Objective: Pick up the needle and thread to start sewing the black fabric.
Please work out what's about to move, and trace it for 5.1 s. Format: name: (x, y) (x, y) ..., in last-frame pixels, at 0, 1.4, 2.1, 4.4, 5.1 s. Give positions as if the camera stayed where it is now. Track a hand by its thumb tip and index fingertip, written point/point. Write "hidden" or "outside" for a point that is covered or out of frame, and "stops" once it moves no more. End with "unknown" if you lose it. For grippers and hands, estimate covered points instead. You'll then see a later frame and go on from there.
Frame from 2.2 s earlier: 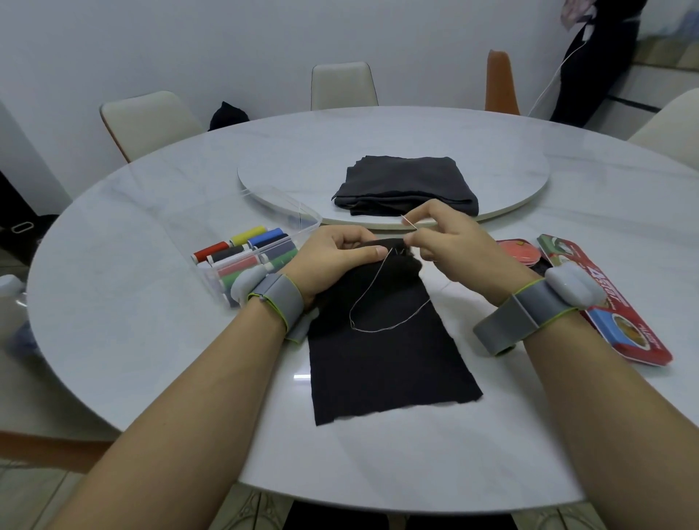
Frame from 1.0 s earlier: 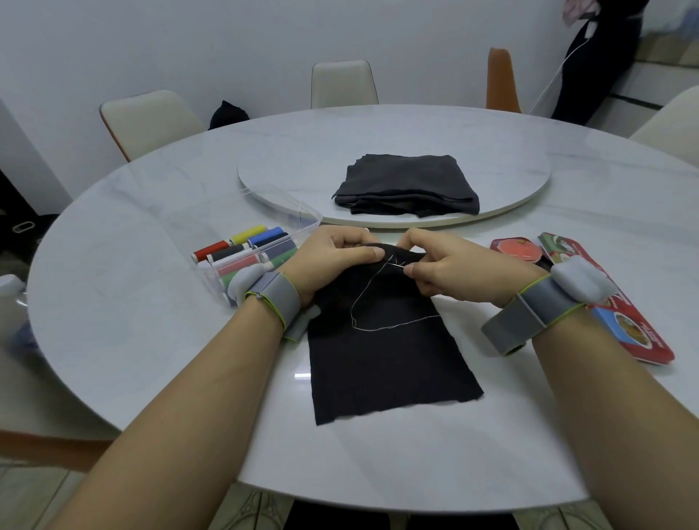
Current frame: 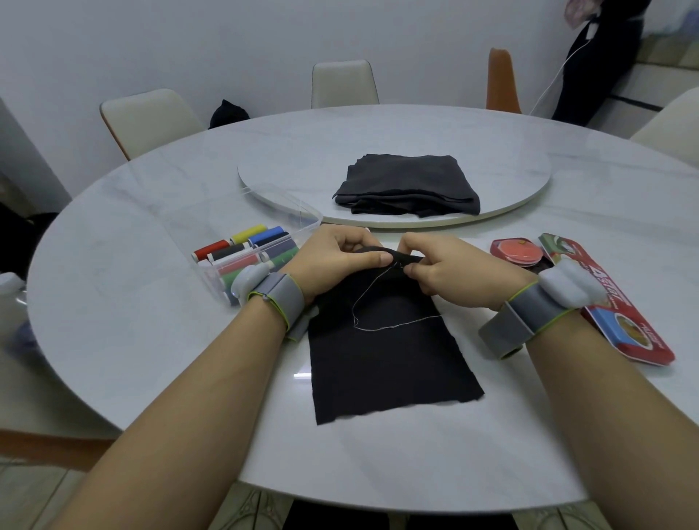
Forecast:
needle with white thread: (401, 266) (401, 257) (384, 240) (354, 257) (359, 300)
left hand: (389, 260)/(382, 262) (389, 250)/(388, 255) (381, 232)/(383, 236) (370, 260)/(379, 267) (369, 259)/(380, 260)
right hand: (406, 264)/(405, 269) (413, 255)/(413, 262) (390, 237)/(384, 214) (358, 236)/(365, 244) (358, 264)/(365, 270)

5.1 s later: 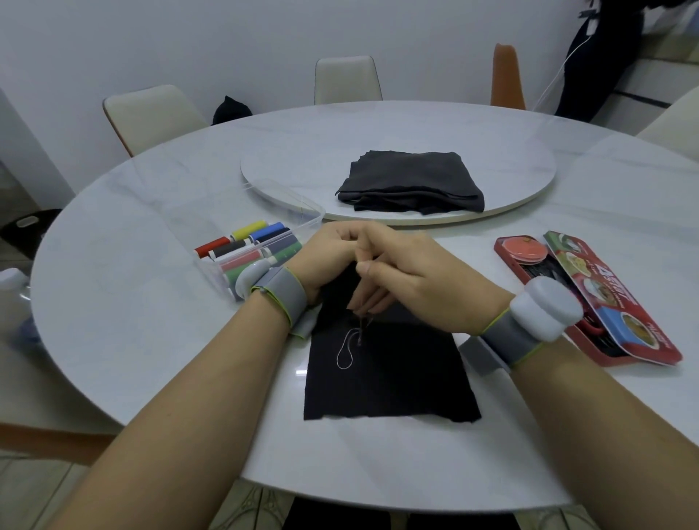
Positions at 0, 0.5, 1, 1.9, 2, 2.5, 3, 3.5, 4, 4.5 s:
black fabric piece: (384, 350) (373, 364) (375, 343) stops
needle with white thread: (362, 297) (303, 349) (390, 229) (401, 242) (404, 239) (403, 257) stops
left hand: (371, 256)/(383, 257) (397, 242)/(394, 249) (386, 241)/(390, 245) (386, 246)/(389, 247) (390, 249)/(389, 254) (389, 254)/(383, 255) (385, 254)/(379, 256) (386, 258)/(384, 261) stops
right hand: (360, 261)/(367, 267) (304, 309)/(314, 313) (394, 212)/(389, 218) (407, 243)/(408, 247) (412, 240)/(412, 244) (413, 257)/(407, 259) (415, 254)/(408, 258) (416, 256)/(410, 262) (413, 256)/(409, 259) (414, 254)/(406, 257)

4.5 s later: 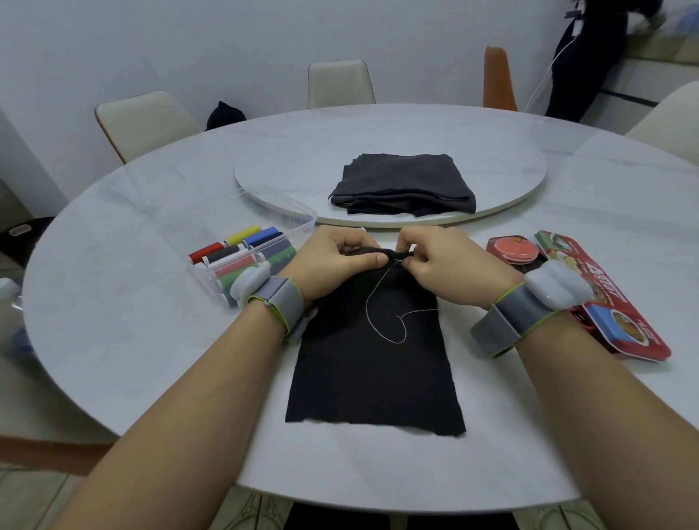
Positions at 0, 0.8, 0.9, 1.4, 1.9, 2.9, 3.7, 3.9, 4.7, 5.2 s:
needle with white thread: (399, 262) (394, 250) (396, 247) (393, 247) (394, 242) (383, 247) (333, 339) (372, 262) (350, 273) (298, 330)
left hand: (382, 260)/(380, 263) (377, 249)/(379, 253) (380, 246)/(382, 251) (388, 249)/(390, 249) (378, 239)/(386, 241) (374, 250)/(384, 250) unknown
right hand: (407, 256)/(399, 259) (404, 252)/(401, 252) (410, 247)/(409, 247) (407, 237)/(401, 227) (401, 239)/(393, 232) (373, 225)/(381, 236) (298, 266)/(310, 276) (361, 220)/(368, 236) (358, 233)/(366, 254) (301, 285)/(312, 307)

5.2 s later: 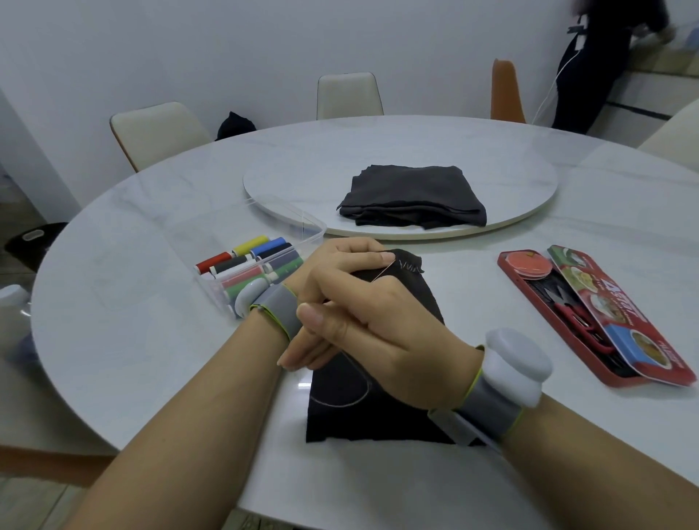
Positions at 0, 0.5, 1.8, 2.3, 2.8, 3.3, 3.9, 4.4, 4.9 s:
needle with white thread: (306, 348) (373, 269) (404, 256) (404, 268) (403, 272) (405, 271) (407, 268) (405, 267) (397, 253)
right hand: (310, 301)/(320, 324) (369, 235)/(364, 247) (412, 257)/(417, 264) (414, 267)/(410, 269) (411, 271)/(408, 272) (414, 267)/(411, 275) (412, 265)/(415, 270) (417, 264)/(417, 268) (405, 245)/(403, 243)

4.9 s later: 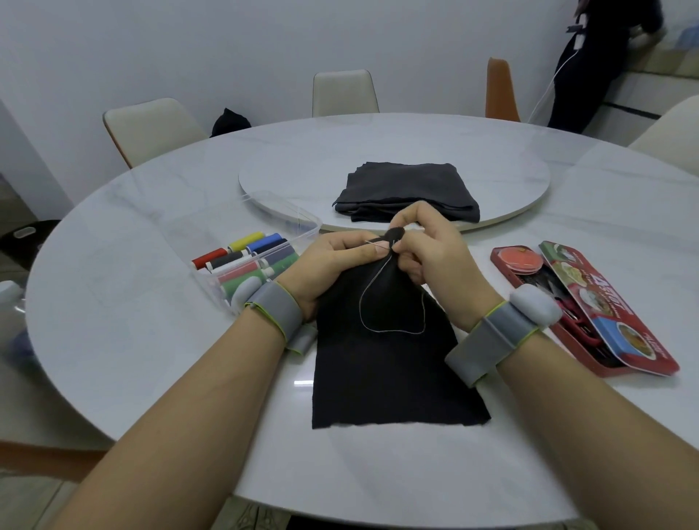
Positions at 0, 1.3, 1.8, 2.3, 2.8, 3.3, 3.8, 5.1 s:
black fabric piece: (388, 343) (393, 348) (384, 359) (376, 370) (381, 353) (372, 398) (379, 355) (379, 347)
needle with white thread: (391, 248) (384, 266) (363, 276) (337, 287) (377, 271) (309, 358) (363, 258) (398, 262)
right hand: (400, 240)/(397, 238) (385, 240)/(389, 239) unknown

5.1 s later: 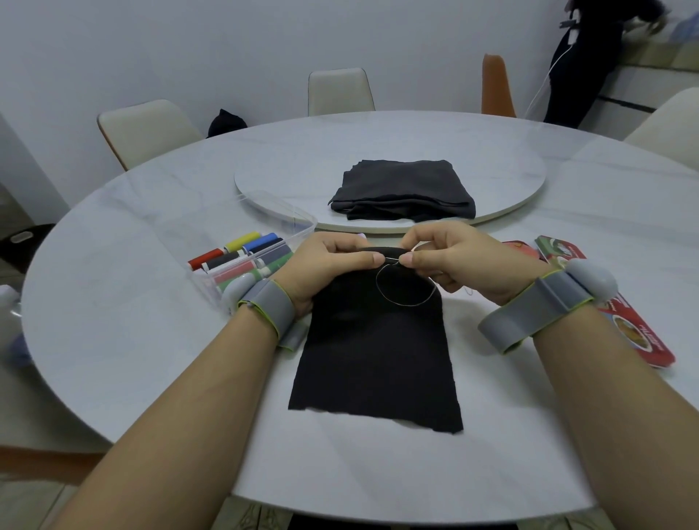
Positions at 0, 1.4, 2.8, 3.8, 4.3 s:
needle with white thread: (393, 259) (390, 271) (372, 242) (363, 233) hidden
left hand: (380, 262)/(384, 262) (381, 272)/(375, 275) (376, 256)/(383, 258) (374, 269)/(383, 268) unknown
right hand: (402, 259)/(404, 258) (399, 261)/(391, 269) (373, 246)/(378, 239) (363, 229)/(362, 231) unknown

